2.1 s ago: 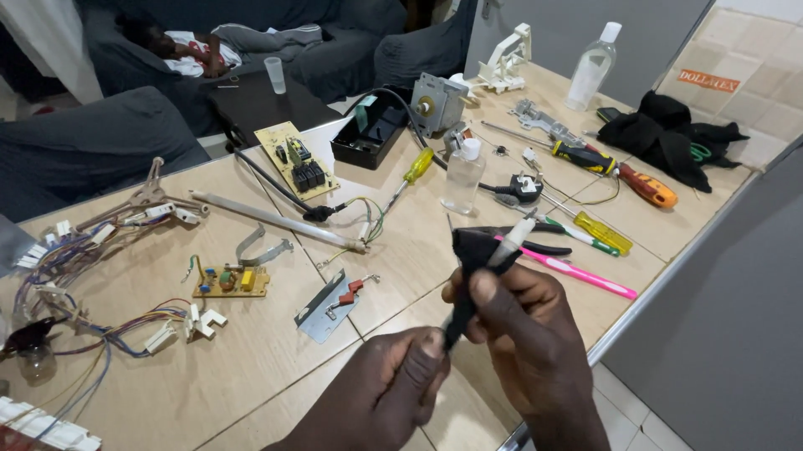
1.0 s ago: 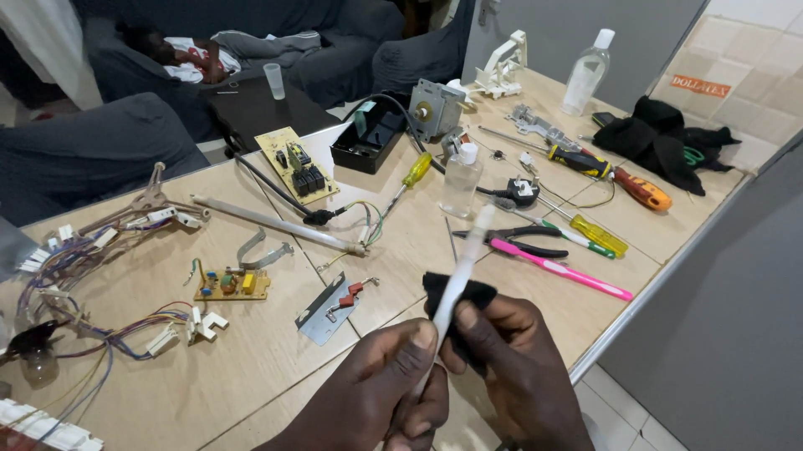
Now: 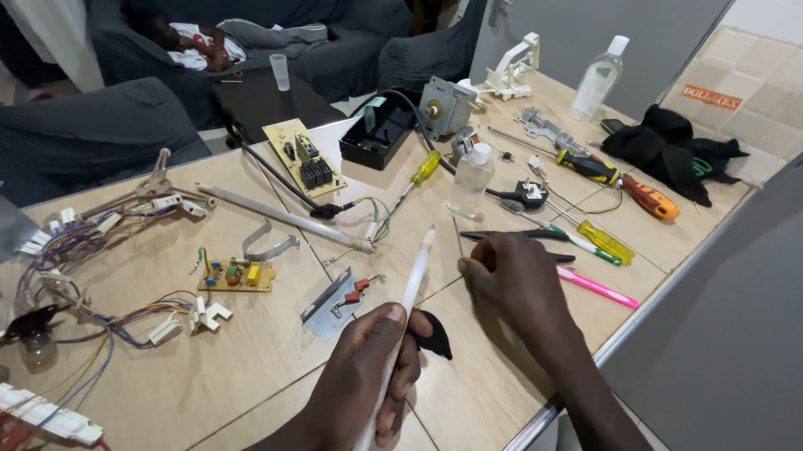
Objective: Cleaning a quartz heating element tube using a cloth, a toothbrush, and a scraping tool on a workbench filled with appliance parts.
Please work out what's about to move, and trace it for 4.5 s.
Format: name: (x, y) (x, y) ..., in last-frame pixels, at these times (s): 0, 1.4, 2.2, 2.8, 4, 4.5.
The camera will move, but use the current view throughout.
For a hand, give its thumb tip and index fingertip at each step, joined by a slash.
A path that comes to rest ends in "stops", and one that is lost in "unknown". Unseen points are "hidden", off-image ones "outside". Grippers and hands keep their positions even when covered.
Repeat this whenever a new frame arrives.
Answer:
frosted quartz heating tube: (394, 348) (393, 367) (398, 367) (396, 365) (404, 368) (404, 365)
thin metal scraping rod: (458, 242) (491, 307) (481, 302) (484, 300) (485, 311) (485, 310)
left hand: (398, 304)/(426, 336) (409, 322)/(425, 348) (412, 322)/(426, 348) (415, 321)/(426, 347) (431, 331)/(434, 356) (429, 330)/(431, 357)
right hand: (460, 264)/(473, 277) (484, 302)/(509, 318) (477, 293)/(488, 299) (479, 292)/(488, 296) (455, 312)/(479, 318) (455, 309)/(481, 313)

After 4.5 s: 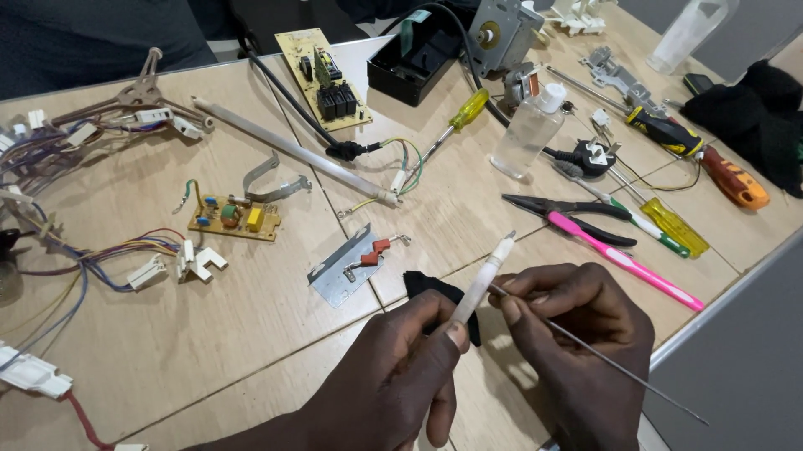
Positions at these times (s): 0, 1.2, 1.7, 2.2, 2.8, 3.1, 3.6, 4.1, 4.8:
frosted quartz heating tube: (432, 367) (430, 369) (435, 371) (409, 382) (415, 440) outside outside (407, 421) (406, 418)
thin metal scraping rod: (597, 353) (593, 356) (609, 353) (604, 341) (622, 372) (610, 398) (603, 378) stops
left hand: (470, 329)/(466, 360) (471, 330)/(471, 358) (470, 327)/(468, 357) (443, 307)/(471, 362) (507, 366)/(503, 386) (524, 371)/(521, 391) (515, 362)/(509, 338) (506, 354)/(489, 334) (490, 331)/(495, 327)
right hand: (504, 304)/(539, 315) (500, 306)/(533, 318) (538, 279)/(553, 299) (569, 261)/(516, 262) (557, 281)/(521, 298) (516, 320)/(503, 350) (500, 315)/(503, 324) (502, 307)/(501, 320) (505, 320)/(498, 316)

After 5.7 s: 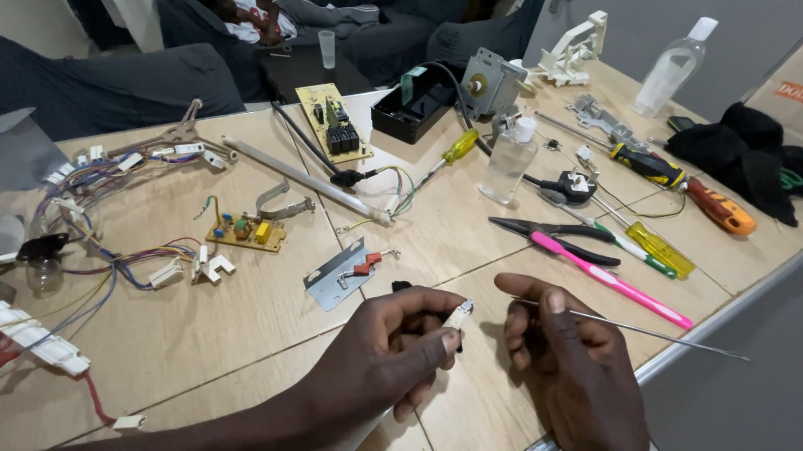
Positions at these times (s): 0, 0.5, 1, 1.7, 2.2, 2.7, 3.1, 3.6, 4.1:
frosted quartz heating tube: (383, 413) (386, 415) (395, 405) (411, 387) (382, 386) (364, 358) (370, 318) (357, 325) (351, 327)
thin metal scraping rod: (627, 327) (606, 375) (571, 372) (558, 365) (590, 350) (596, 344) (568, 341) (557, 338) (555, 334)
left hand: (462, 336)/(469, 308) (463, 344)/(475, 310) (468, 360)/(480, 317) (471, 351)/(482, 320) (496, 369)/(494, 357) (471, 367)/(472, 355) (464, 352)/(470, 344) (456, 357)/(463, 355) (457, 368)/(465, 358)
right hand: (551, 289)/(498, 285) (507, 330)/(514, 329) (491, 341)/(502, 343) (493, 350)/(505, 346) (532, 324)/(536, 322) (529, 347)/(524, 366) (496, 341)/(502, 366) (481, 345)/(493, 373) (480, 348)/(496, 375)

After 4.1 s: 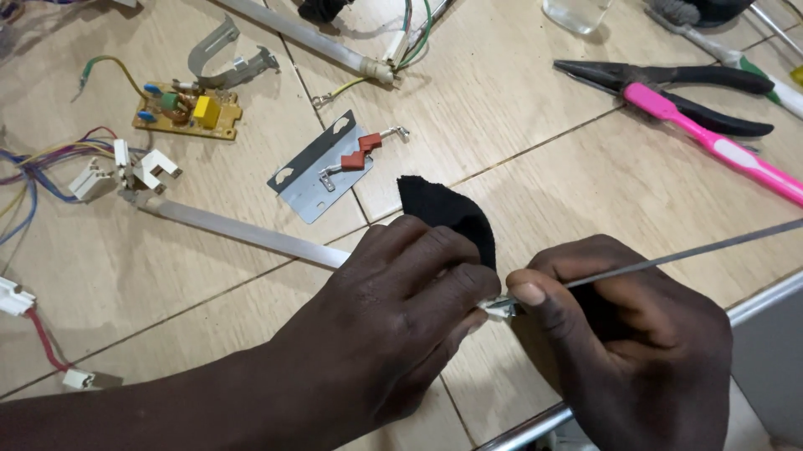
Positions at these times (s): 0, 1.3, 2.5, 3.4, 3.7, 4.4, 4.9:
thin metal scraping rod: (652, 263) (672, 278) (663, 319) (659, 326) (657, 328) (656, 329) (656, 271)
right hand: (519, 277)/(540, 313) (526, 286)/(538, 323) (539, 305)/(578, 322) (527, 312)/(565, 324) (528, 311)/(562, 324) (525, 315)/(564, 331) (611, 260)/(619, 278)

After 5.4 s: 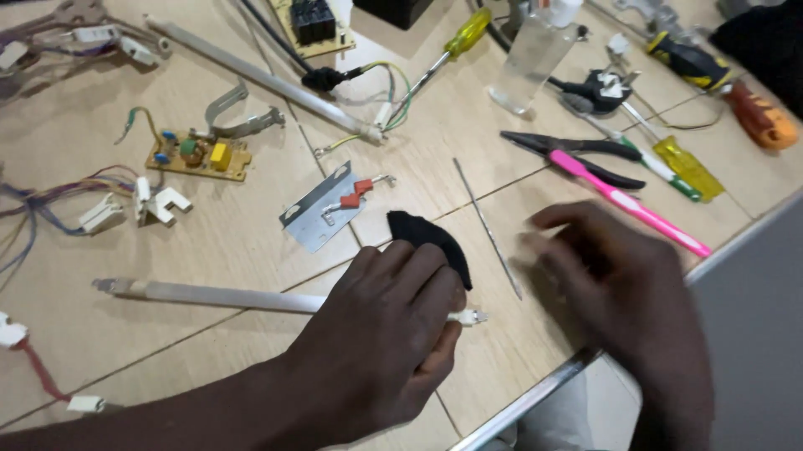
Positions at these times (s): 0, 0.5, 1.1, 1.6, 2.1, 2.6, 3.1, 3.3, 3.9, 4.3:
frosted quartz heating tube: (291, 302) (289, 301) (292, 297) (289, 311) (294, 305) (282, 309) (271, 307) stops
pink toothbrush: (627, 203) (632, 205) (562, 316) (537, 309) (512, 302) (577, 244) (555, 227) stops
small clear bottle with white cap: (534, 56) (534, 56) (534, 56) (534, 56) (534, 56) (534, 56) (532, 55) (584, 59) (560, 280) (544, 279)
left hand: (454, 330)/(451, 312) (447, 322)/(446, 311) (448, 303)/(444, 294) (457, 302)/(442, 301) (452, 298)/(442, 293) (443, 294)/(439, 283) (444, 292)/(437, 280) (439, 295)/(433, 282) (437, 297)/(429, 289) (438, 298)/(428, 292)
right hand: (528, 248)/(531, 231) (652, 230)/(653, 226) (580, 361)/(582, 329) unknown

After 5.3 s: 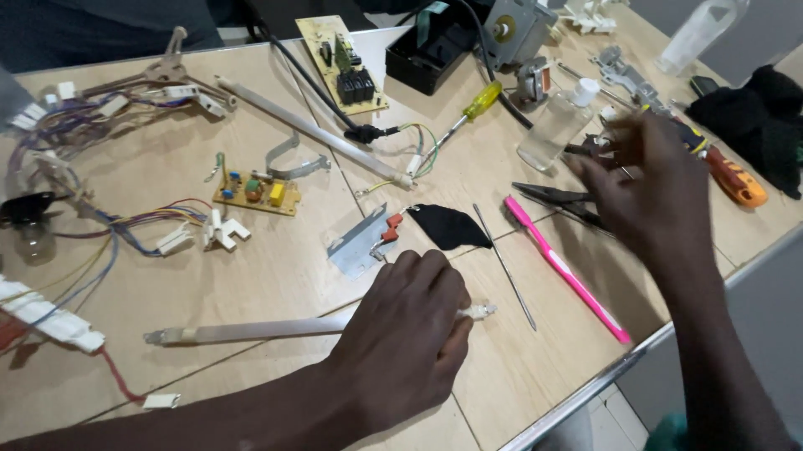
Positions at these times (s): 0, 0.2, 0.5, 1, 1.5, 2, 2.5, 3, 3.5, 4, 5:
frosted quartz heating tube: (320, 326) (320, 324) (328, 321) (324, 324) (332, 325) (340, 322) (341, 325) (345, 318) (347, 324) stops
pink toothbrush: (567, 269) (560, 265) (569, 341) (521, 366) (531, 328) (515, 378) (512, 353) (512, 369) (532, 322) (518, 372) (519, 315)
left hand: (466, 323)/(456, 317) (467, 324)/(458, 314) (464, 322)/(460, 313) (468, 323)/(458, 320) (472, 325)/(468, 315) (477, 320)/(465, 315) (480, 320)/(469, 314) (477, 315)/(470, 313) (477, 322)/(473, 315) (477, 320)/(470, 315) (481, 310)/(470, 311)
right hand: (572, 174)/(601, 145) (562, 291)/(570, 264) (586, 356)/(582, 348) outside/(527, 377) (553, 392)/(539, 321) outside/(525, 389) (483, 342)/(466, 297) outside/(522, 380) (544, 373)/(535, 335) (522, 334)/(501, 316) (521, 357)/(514, 325)

